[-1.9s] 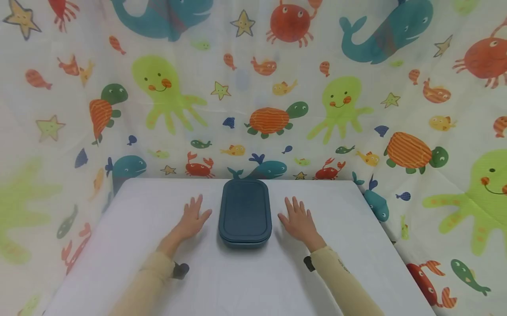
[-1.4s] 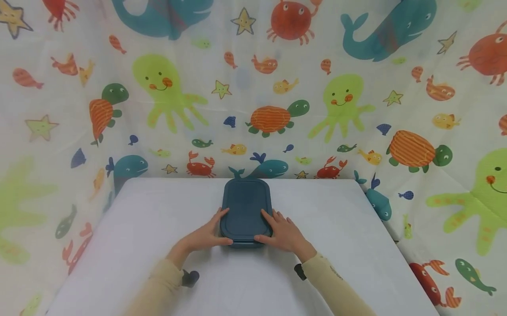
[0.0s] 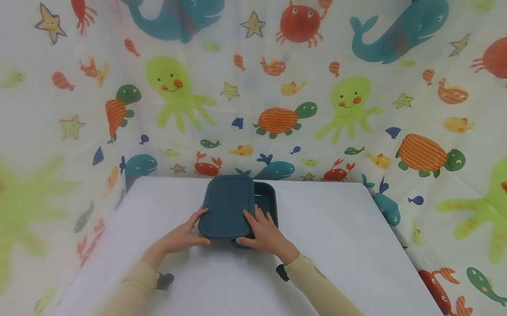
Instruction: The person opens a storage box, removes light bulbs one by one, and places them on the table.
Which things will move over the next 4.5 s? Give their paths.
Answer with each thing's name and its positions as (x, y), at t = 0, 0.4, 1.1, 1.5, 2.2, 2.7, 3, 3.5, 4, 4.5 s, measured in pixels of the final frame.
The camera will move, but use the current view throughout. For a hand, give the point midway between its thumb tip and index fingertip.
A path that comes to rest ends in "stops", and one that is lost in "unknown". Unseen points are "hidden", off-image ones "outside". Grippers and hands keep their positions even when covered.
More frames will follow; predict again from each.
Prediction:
dark blue box lid: (227, 206) (206, 207) (195, 216) (196, 221) (196, 227) stops
left hand: (203, 225) (178, 216) (171, 230) (180, 225) (215, 224) (225, 226) (228, 227) (231, 229) (230, 233) (232, 237)
right hand: (236, 227) (212, 228) (197, 238) (204, 238) (228, 231) (242, 228) (248, 222) (250, 210) (245, 203) (244, 200)

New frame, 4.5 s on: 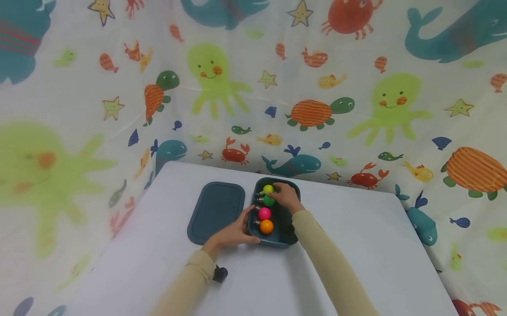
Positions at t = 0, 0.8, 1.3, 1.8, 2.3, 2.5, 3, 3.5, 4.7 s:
yellow light bulb: (268, 189) (267, 189) (275, 186) (289, 182) (328, 187) (335, 193) (331, 198) (331, 201) (329, 196)
right hand: (267, 190) (266, 190) (274, 185) (287, 181) (326, 186) (333, 192) (330, 199) (331, 201) (284, 179)

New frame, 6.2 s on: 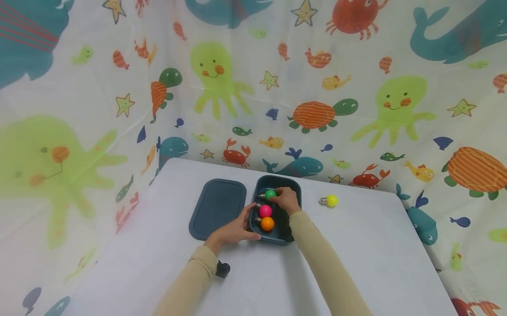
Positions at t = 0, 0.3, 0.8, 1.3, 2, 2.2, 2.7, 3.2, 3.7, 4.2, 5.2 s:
green light bulb: (269, 194) (272, 191) (289, 184) (320, 191) (333, 209) stops
right hand: (268, 195) (271, 191) (288, 184) (319, 191) (334, 209) (334, 210) (337, 207) (323, 191) (291, 188) (268, 195) (261, 211)

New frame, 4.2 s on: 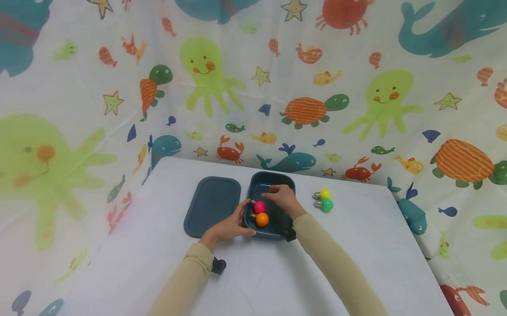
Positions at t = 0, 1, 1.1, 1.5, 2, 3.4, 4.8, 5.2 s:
pink light bulb: (259, 207) (259, 207) (259, 207) (264, 202) (278, 193) (327, 206) (326, 215) (325, 216)
right hand: (262, 192) (256, 208) (256, 208) (262, 200) (276, 192) (327, 206) (328, 214) (335, 204)

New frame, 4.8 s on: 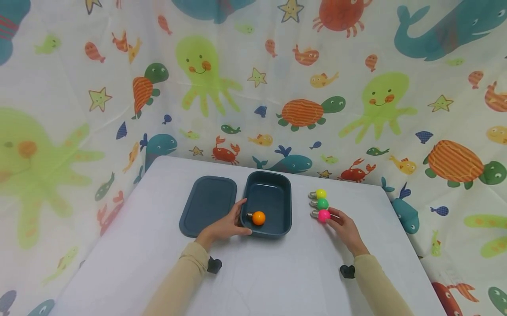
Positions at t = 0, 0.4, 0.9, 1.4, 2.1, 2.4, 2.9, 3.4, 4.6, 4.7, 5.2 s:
orange light bulb: (258, 218) (258, 218) (258, 218) (258, 218) (258, 218) (258, 218) (258, 218) (257, 222) (264, 209) (266, 206) (270, 200)
right hand: (323, 214) (330, 204) (321, 190) (295, 186) (270, 193) (262, 195) (257, 205) (255, 220) (261, 211) (262, 207) (267, 201)

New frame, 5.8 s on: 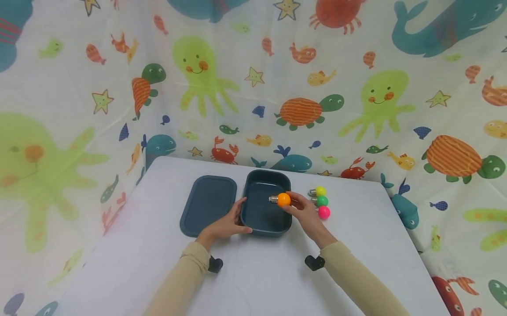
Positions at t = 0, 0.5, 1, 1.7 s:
orange light bulb: (283, 200) (301, 204) (318, 211) (324, 224)
right hand: (280, 199) (300, 204) (317, 211) (323, 223)

